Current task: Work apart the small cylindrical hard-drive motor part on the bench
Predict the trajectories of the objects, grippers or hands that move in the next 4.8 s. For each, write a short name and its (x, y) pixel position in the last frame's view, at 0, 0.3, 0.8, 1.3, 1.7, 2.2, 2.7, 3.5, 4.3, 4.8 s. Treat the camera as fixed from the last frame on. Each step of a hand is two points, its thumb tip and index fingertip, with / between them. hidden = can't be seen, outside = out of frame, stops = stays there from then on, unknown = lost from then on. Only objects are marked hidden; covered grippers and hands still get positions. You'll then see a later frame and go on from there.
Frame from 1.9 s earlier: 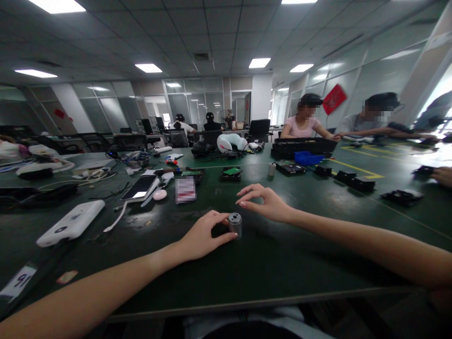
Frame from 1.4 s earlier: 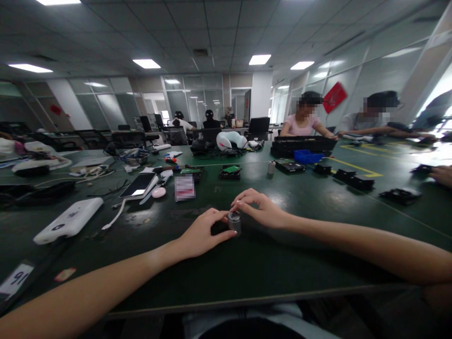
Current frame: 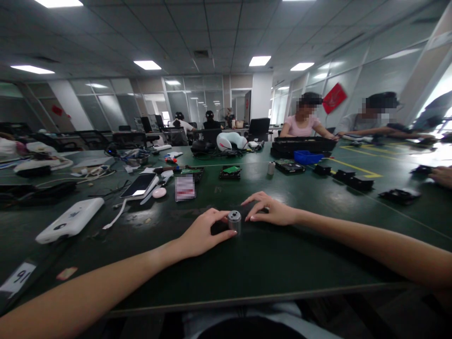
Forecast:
right hand: (251, 219)/(246, 219) (235, 207)/(231, 207) (234, 211)/(230, 211) (240, 196)/(242, 211) (235, 215)/(230, 213) (259, 227)/(254, 225) (246, 211)/(242, 209) (239, 198)/(237, 207) (256, 229)/(251, 226) (242, 214)/(239, 212)

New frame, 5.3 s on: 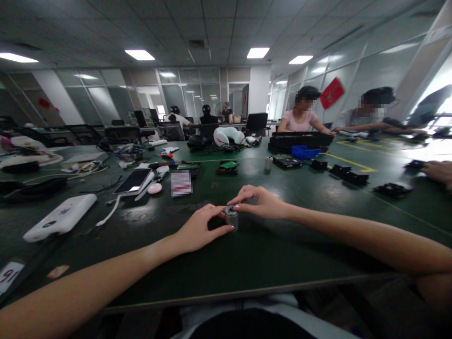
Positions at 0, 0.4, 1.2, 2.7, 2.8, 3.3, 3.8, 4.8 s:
right hand: (236, 209)/(228, 204) (233, 206)/(229, 207) (235, 199)/(229, 207) (254, 224)/(248, 221) (253, 225)/(249, 222) (233, 204)/(230, 203) (235, 197)/(225, 199) (253, 232)/(249, 227)

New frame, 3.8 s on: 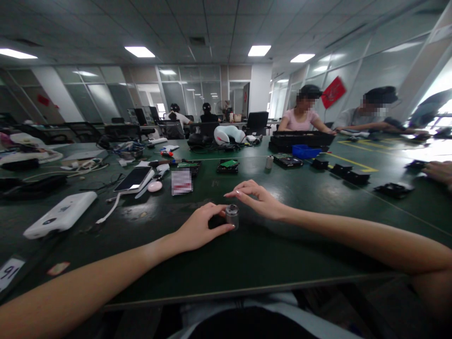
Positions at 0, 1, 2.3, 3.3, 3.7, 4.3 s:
right hand: (236, 195)/(226, 198) (253, 231)/(250, 226) (234, 209)/(232, 207) (248, 214)/(244, 212) (238, 200)/(234, 199) (235, 205)/(228, 207)

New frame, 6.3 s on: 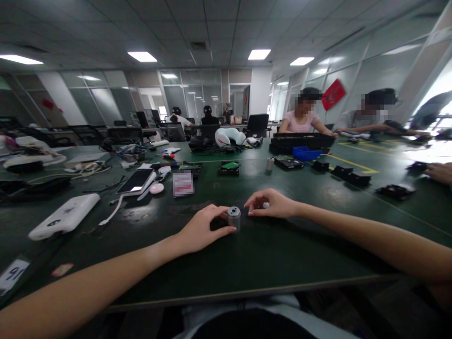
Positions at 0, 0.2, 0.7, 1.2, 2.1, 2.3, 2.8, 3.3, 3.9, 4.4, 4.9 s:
small silver cylindrical motor: (234, 218) (234, 219) (234, 220) (234, 220) (234, 222) (234, 220) (234, 220) (234, 220) (235, 218) (234, 217) (245, 206)
left hand: (235, 230)/(236, 214) (234, 230)/(235, 214) (235, 230)/(235, 216) (234, 230)/(235, 217) (236, 230)/(233, 218) (235, 230)/(235, 217) (235, 230)/(236, 215) (234, 230)/(234, 214) (234, 230)/(235, 213) (234, 229)/(232, 197) (255, 227)/(258, 225)
right hand: (252, 216)/(246, 209) (248, 200)/(245, 190) (238, 211)/(233, 206) (239, 214)/(233, 211) (244, 215)/(227, 217) (238, 211)/(229, 208) (238, 211)/(231, 200) (237, 213)/(231, 198) (254, 223)/(244, 207) (250, 206)/(243, 201) (255, 201)/(245, 196)

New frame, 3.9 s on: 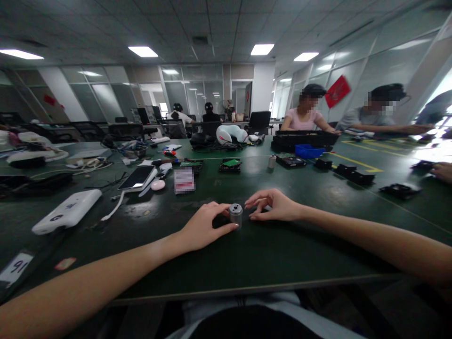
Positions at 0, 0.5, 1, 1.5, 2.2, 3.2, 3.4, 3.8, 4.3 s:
small silver cylindrical motor: (236, 216) (235, 215) (246, 203) (242, 209) (236, 218) stops
left hand: (236, 227)/(236, 211) (235, 226)/(234, 194) (256, 224)/(259, 222) (248, 227)/(258, 226) (236, 206)/(244, 208) (233, 207)/(245, 209) (231, 203)/(243, 205) (231, 207)/(245, 208) (236, 209)/(247, 208)
right hand: (256, 220)/(245, 205) (252, 203)/(244, 198) (256, 198)/(247, 194) (252, 208)/(243, 203) (248, 225)/(232, 221) stops

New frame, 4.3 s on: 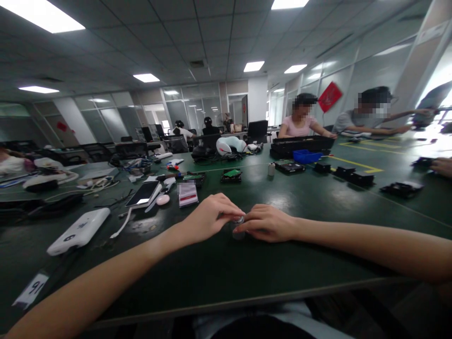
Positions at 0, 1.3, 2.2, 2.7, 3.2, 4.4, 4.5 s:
left hand: (237, 218)/(247, 217) (225, 215)/(226, 205) (240, 215)/(237, 201) (241, 216)/(236, 199) (239, 215)/(236, 212) (226, 211)/(224, 195) (227, 208)/(224, 195)

